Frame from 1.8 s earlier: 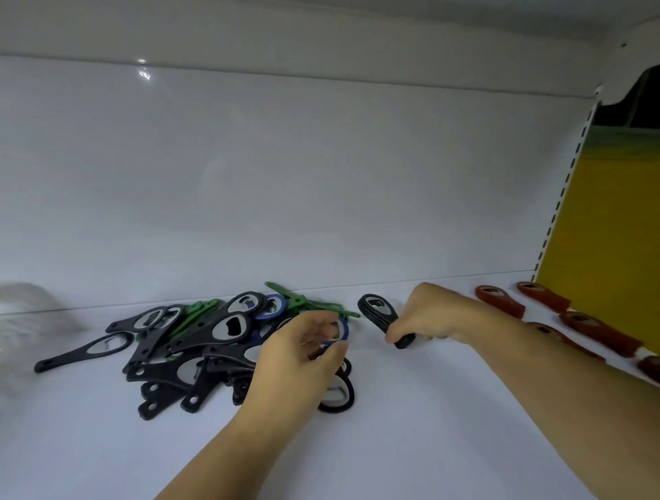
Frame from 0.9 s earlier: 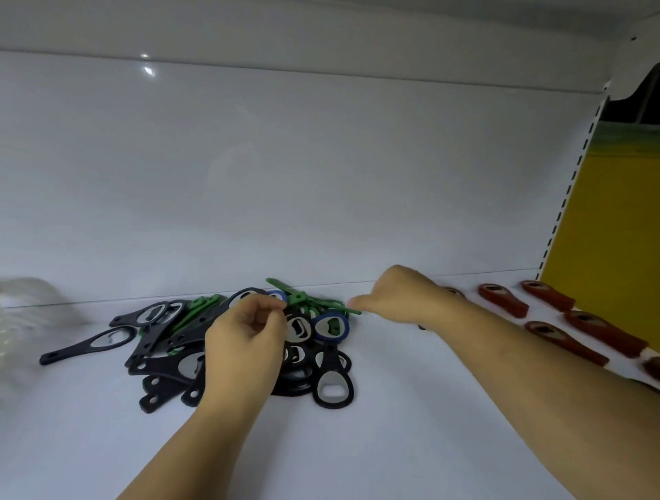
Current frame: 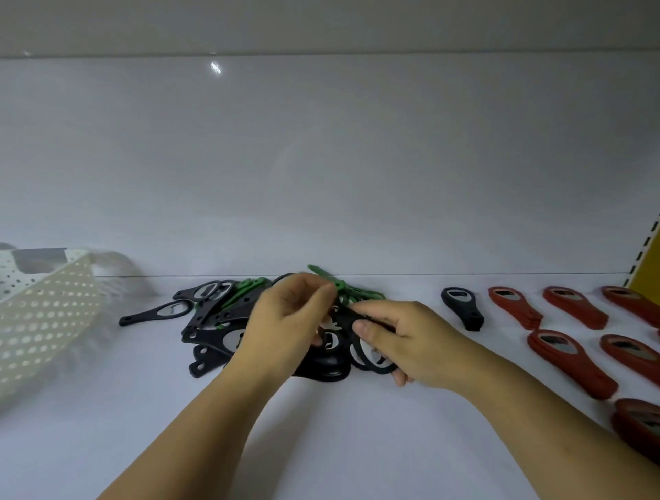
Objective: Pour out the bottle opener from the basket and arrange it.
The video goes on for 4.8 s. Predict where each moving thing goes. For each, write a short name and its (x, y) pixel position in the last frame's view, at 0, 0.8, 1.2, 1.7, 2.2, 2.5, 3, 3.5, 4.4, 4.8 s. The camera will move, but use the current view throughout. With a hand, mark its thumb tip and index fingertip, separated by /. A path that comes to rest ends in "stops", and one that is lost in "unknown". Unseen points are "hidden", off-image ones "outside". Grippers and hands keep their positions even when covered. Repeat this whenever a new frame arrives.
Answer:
stack of black bottle openers: (363, 332) (287, 284) (288, 282) (317, 297) (336, 336) (313, 313) (287, 317) (314, 341) (296, 317) (338, 340)
left hand: (333, 287)/(339, 298) (285, 284)/(294, 278) (283, 287)/(301, 272) (316, 301)/(335, 284) (356, 342)/(359, 291) (325, 306)/(337, 273) (300, 287)/(310, 273) (337, 290)/(362, 311) (305, 276)/(320, 281) (343, 288)/(362, 293)
right hand: (351, 322)/(334, 313) (341, 345)/(328, 329) (334, 324)/(329, 324) (378, 280)/(368, 288) (357, 292)/(359, 301) (352, 324)/(351, 319) (366, 318)/(358, 324) (362, 298)/(351, 307) (327, 338)/(315, 335) (370, 282)/(356, 286)

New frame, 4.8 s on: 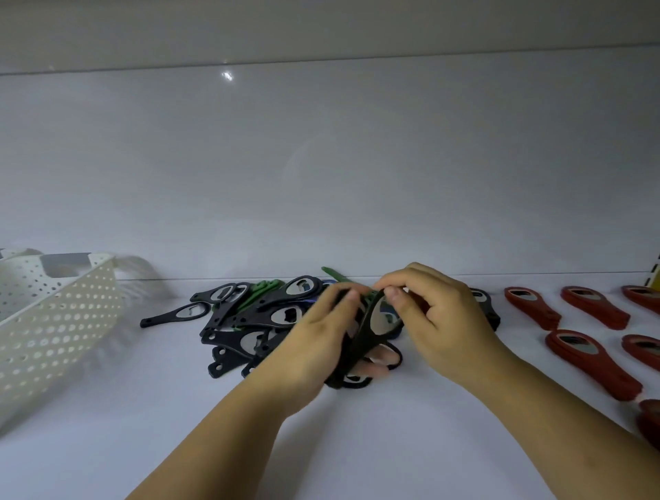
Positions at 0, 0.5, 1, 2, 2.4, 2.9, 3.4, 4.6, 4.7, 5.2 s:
stack of black bottle openers: (356, 340) (335, 326) (367, 339) (384, 345) (376, 347) (522, 385) (517, 366) stops
stack of black bottle openers: hidden hidden hidden hidden hidden hidden hidden (349, 326) (329, 300) (304, 304)
left hand: (360, 289)/(379, 294) (354, 304)/(354, 277) (385, 306)/(379, 290) (397, 323)/(395, 290) (385, 331)/(387, 283) (293, 292)/(290, 268) (291, 291)/(288, 271) (360, 335)/(381, 309) (341, 311)/(352, 294) (306, 283)/(322, 269)
right hand: (387, 283)/(372, 287) (371, 317)/(389, 336) (357, 385)/(369, 382) (384, 377)/(403, 371) (387, 375)/(413, 381) (519, 396)/(557, 379) (387, 349)/(413, 356) (363, 294)/(363, 292) (363, 309)/(365, 307) (351, 344)/(351, 354)

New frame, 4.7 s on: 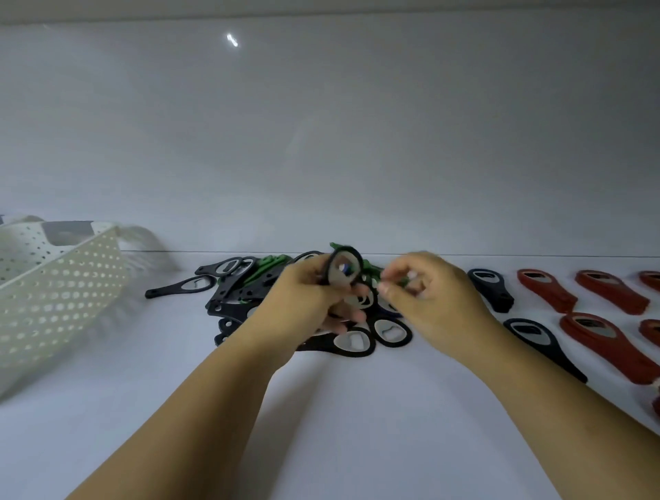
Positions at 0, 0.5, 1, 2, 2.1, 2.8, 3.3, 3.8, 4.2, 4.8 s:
stack of black bottle openers: (339, 274) (313, 278) (356, 316) (320, 284) (314, 278) (329, 284) (307, 277) (318, 287) (302, 266) (370, 325)
left hand: (352, 285)/(363, 268) (316, 256)/(333, 242) (374, 315)/(392, 290) (325, 255)/(336, 251) (318, 249)/(328, 241) (347, 282)/(349, 247) (320, 254)/(313, 230) (329, 252)/(331, 238) (315, 253)/(325, 236) (401, 316)/(415, 271)
right hand: (374, 284)/(377, 282) (361, 320)/(360, 329) (382, 270)/(387, 272) (385, 305)/(390, 313) (397, 284)/(399, 296) (392, 281)/(389, 284) (370, 304)/(366, 299) (365, 303)/(364, 288) (400, 254)/(410, 285) (406, 242)/(379, 256)

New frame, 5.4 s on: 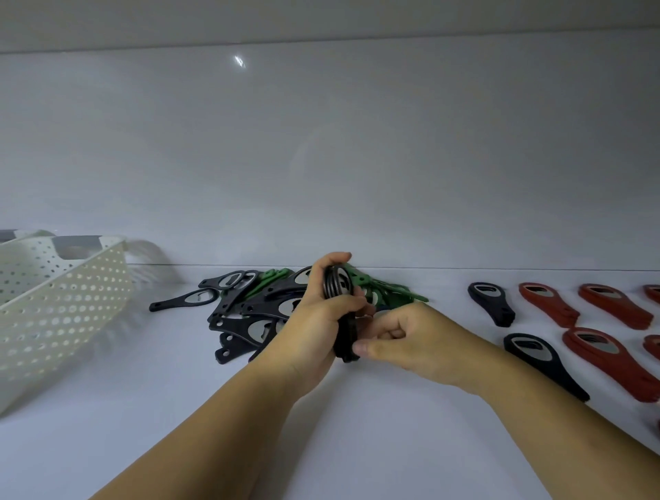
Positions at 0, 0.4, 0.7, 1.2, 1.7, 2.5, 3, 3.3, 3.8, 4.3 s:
stack of black bottle openers: (341, 312) (373, 321) (387, 321) (384, 325) (385, 348) outside outside hidden hidden hidden
pile of black, green and blue bottle openers: (280, 309) (280, 309) (280, 309) (280, 309) (280, 309) (280, 309) (280, 309) (280, 309) (279, 301) (230, 312)
left hand: (364, 304)/(363, 255) (400, 321)/(395, 286) (402, 339)/(409, 279) (404, 336)/(407, 283) (401, 332)/(394, 293) (439, 394)/(445, 361) (431, 378)/(444, 366) (414, 368)/(425, 382) (291, 349)/(287, 281) (219, 321)/(231, 277)
right hand: (343, 348)/(351, 359) (360, 362)/(360, 359) (367, 364)/(382, 356) (369, 367)/(384, 365) (383, 374)/(400, 382) outside (600, 421)/outside (428, 335)/(444, 329) (338, 287)/(373, 279) (307, 284)/(325, 272)

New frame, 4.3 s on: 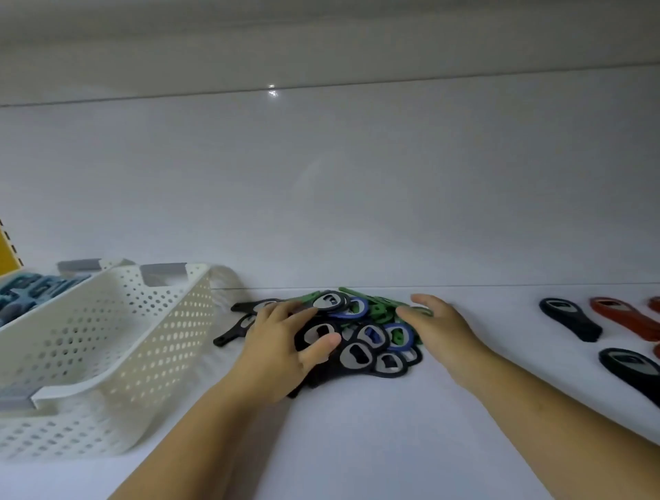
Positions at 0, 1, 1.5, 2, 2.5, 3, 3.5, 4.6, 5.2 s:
stack of black bottle openers: hidden (284, 321) (341, 366) (301, 332) (291, 327) (315, 338) (309, 338) (335, 350) (389, 354)
pile of black, green and blue bottle openers: (345, 335) (314, 333) stops
left hand: (345, 345)/(321, 300) (290, 284)/(317, 287) (360, 317)/(398, 364) (305, 296)/(327, 296) (288, 289)/(320, 295) (328, 313)/(337, 295) (324, 317)/(330, 298) (363, 320)/(349, 306) (404, 374)/(400, 301)
right hand: (396, 304)/(404, 292) (360, 363)/(351, 354) (357, 329)/(344, 318) (344, 369)/(329, 338) (372, 312)/(361, 306) (358, 335)/(342, 330) (369, 360)/(359, 352) (339, 392)/(359, 397) (381, 401)/(400, 399)

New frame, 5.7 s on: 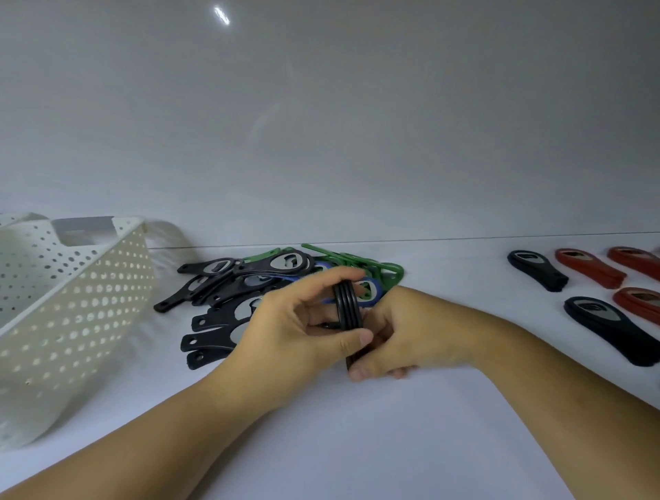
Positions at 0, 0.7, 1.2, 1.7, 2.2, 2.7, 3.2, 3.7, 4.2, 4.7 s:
stack of black bottle openers: (350, 322) (339, 286) (491, 269) (482, 269) stops
stack of black bottle openers: hidden hidden hidden hidden (279, 266) (260, 262) (299, 289) (270, 277) (251, 271) (233, 280)
left hand: (366, 338)/(372, 273) (358, 299)/(315, 229) (345, 311)/(348, 322) (301, 275)/(305, 283) (268, 284)/(276, 247) (261, 262)/(258, 267) (303, 269)/(313, 291) (292, 272)/(305, 249) (269, 267)/(273, 229) (240, 257)/(252, 237)
right hand: (344, 374)/(363, 369) (349, 332)/(392, 334) (494, 291)/(516, 282) (470, 259)/(509, 265) (346, 274)/(356, 296) (338, 276)/(339, 289) (332, 263)/(332, 275) (337, 259)/(337, 256) (302, 306)/(290, 289) (281, 356)/(269, 362)

